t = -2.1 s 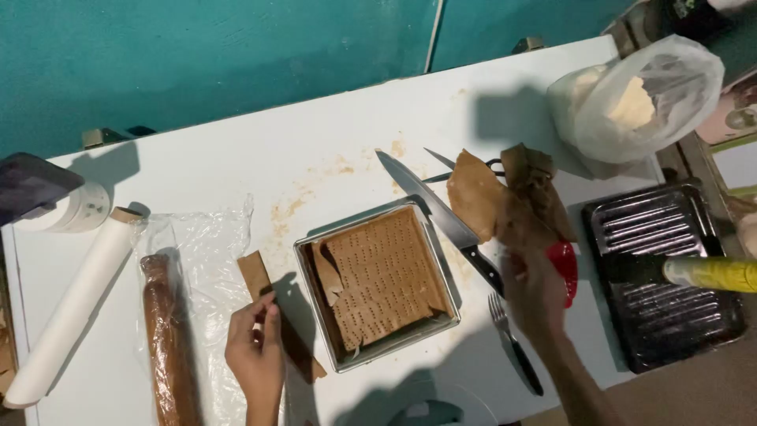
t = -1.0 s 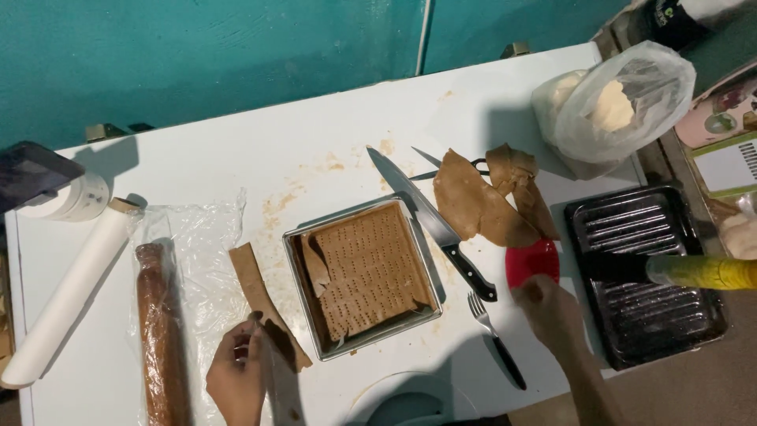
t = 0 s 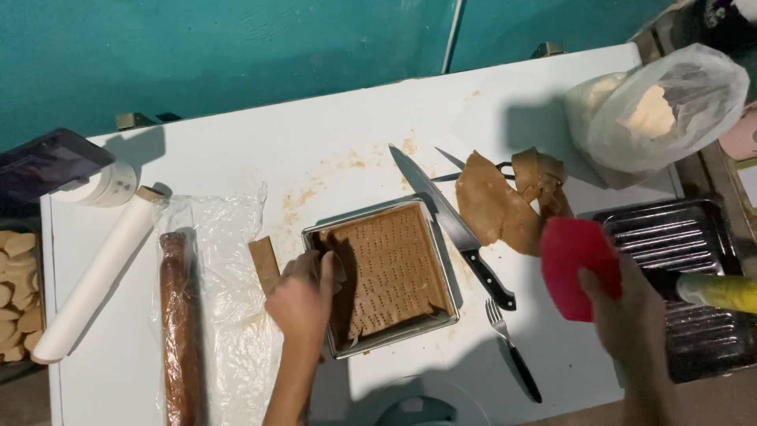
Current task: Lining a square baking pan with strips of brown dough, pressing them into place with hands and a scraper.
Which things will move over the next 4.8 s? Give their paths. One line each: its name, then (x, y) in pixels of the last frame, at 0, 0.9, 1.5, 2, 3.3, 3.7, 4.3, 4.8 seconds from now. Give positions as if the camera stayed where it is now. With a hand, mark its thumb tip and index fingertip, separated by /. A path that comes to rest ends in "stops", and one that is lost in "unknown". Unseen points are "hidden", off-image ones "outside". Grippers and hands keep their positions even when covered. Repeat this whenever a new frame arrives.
red plastic scraper: (580, 267) (339, 240) (330, 241) (328, 245) (546, 253) (535, 254) stops
short brown dough piece: (335, 267) hidden hidden hidden (266, 323) (266, 315) (265, 300) (265, 300)
left hand: (326, 254)/(312, 253) (328, 253)/(315, 261) (334, 262)/(320, 256) (334, 259)/(319, 257) (251, 314)/(255, 310) (321, 281)/(273, 255) (331, 255)/(283, 221) (326, 247)/(282, 219)
right hand: (587, 274)/(608, 268) (361, 250)/(349, 220) (354, 257)/(341, 226) (351, 259)/(335, 230) (561, 249)/(579, 234) (399, 246)/(401, 221) (322, 242)/(325, 223) (323, 237)/(317, 220)

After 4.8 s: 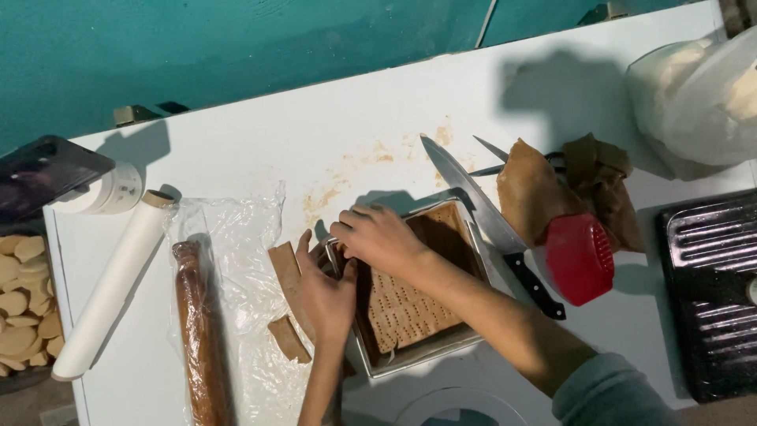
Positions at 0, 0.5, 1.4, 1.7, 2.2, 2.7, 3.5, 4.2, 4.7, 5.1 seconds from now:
square metal baking pan: (409, 288) (406, 286) (416, 285) (422, 289) (423, 289) (432, 292) (426, 293) (422, 286) (428, 287) (432, 288)
left hand: (353, 261)/(305, 232) (347, 263)/(304, 230) (335, 239)/(332, 233) (340, 243)/(327, 205) (336, 246)/(332, 224) (335, 247)/(340, 226) (331, 249)/(338, 229) (329, 244)/(335, 225) (331, 247)/(338, 227) (334, 247)/(340, 228)
right hand: (348, 248)/(341, 230) (349, 242)/(340, 230) (398, 275)/(386, 234) (408, 299)/(401, 245) (416, 316)/(407, 270) (392, 335)/(387, 300) (347, 284)/(342, 253) (344, 284)/(351, 249) (333, 280)/(335, 244) (343, 285)/(355, 257)

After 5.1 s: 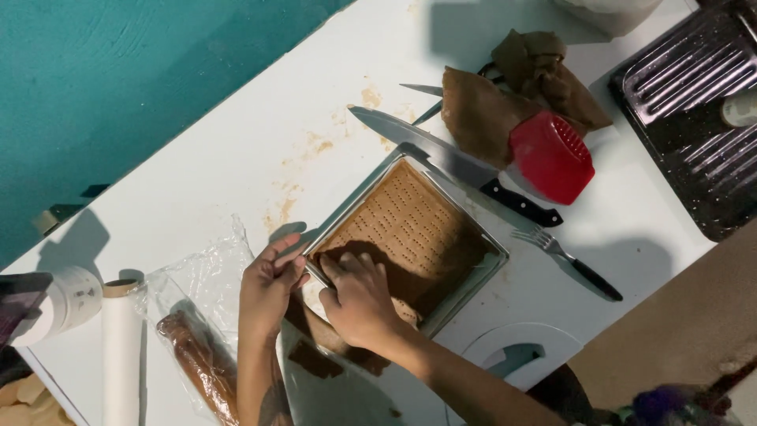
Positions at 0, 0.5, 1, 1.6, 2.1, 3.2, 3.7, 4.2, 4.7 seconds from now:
left hand: (302, 259)/(300, 238) (300, 258)/(298, 237) (340, 250)/(315, 220) (336, 237)/(320, 211) (322, 251)/(319, 212) (312, 260)/(308, 220) (319, 256)/(311, 220) (321, 252)/(310, 221) (325, 249)/(311, 216)
right hand: (326, 291)/(326, 258) (321, 288)/(319, 264) (370, 225)/(350, 191) (370, 273)/(359, 229) (342, 275)/(344, 228) (347, 293)/(333, 250) (368, 277)/(353, 253) (401, 288)/(393, 256) (404, 298)/(396, 265)

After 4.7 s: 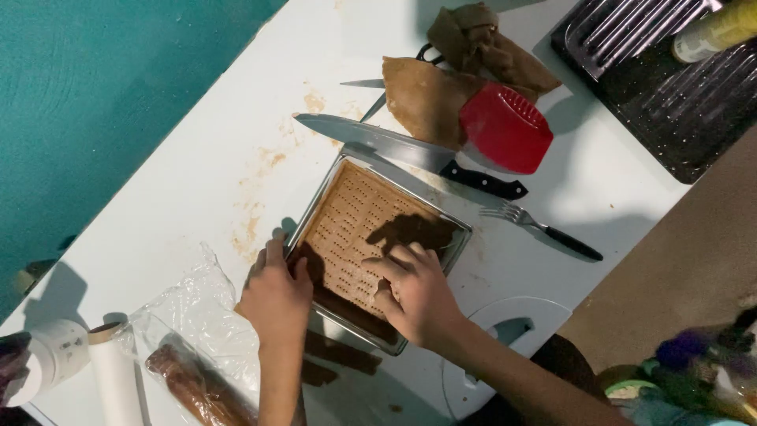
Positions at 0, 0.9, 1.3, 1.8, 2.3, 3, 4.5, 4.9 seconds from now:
left hand: (300, 261)/(279, 231) (303, 241)/(287, 218) (308, 234)/(292, 215) (311, 227)/(287, 207) (315, 222)/(289, 200) (326, 209)/(286, 191) (303, 272)/(293, 243) (301, 273)/(292, 246)
right hand: (381, 296)/(367, 265) (373, 307)/(357, 280) (369, 320)/(348, 290) (372, 327)/(349, 292) (378, 331)/(363, 298) (375, 335)/(356, 298) (311, 287)/(312, 246) (313, 291)/(310, 233)

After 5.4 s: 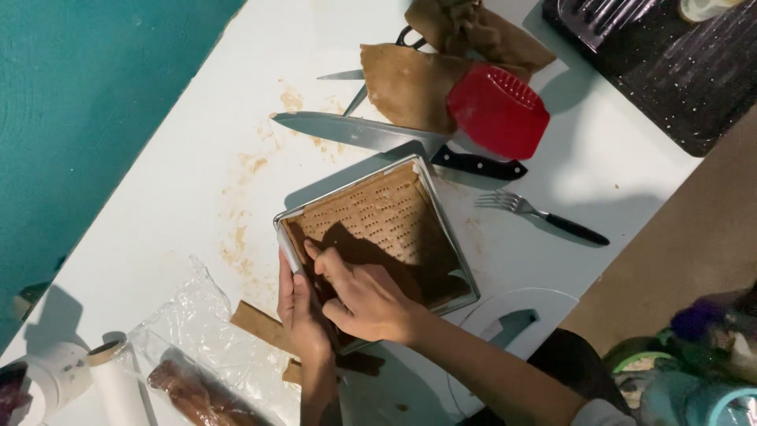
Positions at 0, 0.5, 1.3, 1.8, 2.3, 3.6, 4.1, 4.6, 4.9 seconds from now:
square metal baking pan: (377, 253) (376, 254) (378, 252) (382, 252) (379, 253) (387, 258) (390, 251) (377, 234) (383, 235)
left hand: (298, 276)/(286, 249) (296, 276)/(286, 249) (299, 272)/(287, 245) (303, 272)/(292, 245) (303, 273)/(292, 245) (311, 273)/(297, 243) (326, 297)/(301, 276) (388, 300)/(360, 291) (398, 300)/(367, 294)
right hand: (330, 304)/(312, 240) (338, 316)/(318, 257) (357, 329)/(331, 283) (367, 347)/(342, 295) (373, 358)/(348, 317) (393, 352)/(372, 326) (451, 280)/(435, 248) (312, 203)/(295, 174) (307, 205)/(306, 186)

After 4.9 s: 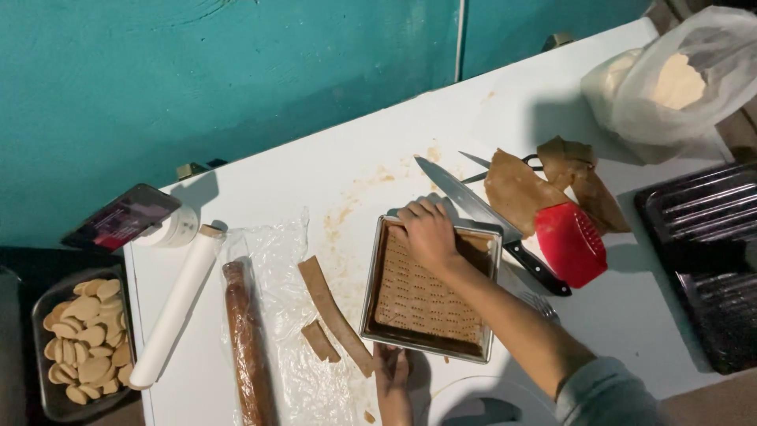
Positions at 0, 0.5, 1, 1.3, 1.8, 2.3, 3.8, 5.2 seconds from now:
square metal baking pan: (431, 289) (435, 288) (440, 290) (440, 290) (441, 288) (431, 288) (408, 278) (417, 266)
left hand: (401, 352)/(378, 331) (408, 357)/(382, 333) (413, 359)/(386, 336) (412, 362)/(388, 335) (414, 359)/(387, 332) (390, 342)/(374, 315) (357, 246)/(348, 216) (314, 374)/(305, 351)
right hand: (395, 230)/(403, 217) (396, 231)/(401, 217) (403, 214)/(394, 212) (404, 217)/(402, 217) (403, 217)/(400, 215) (472, 253)/(476, 236) (420, 225)/(426, 197) (515, 298)/(497, 295)

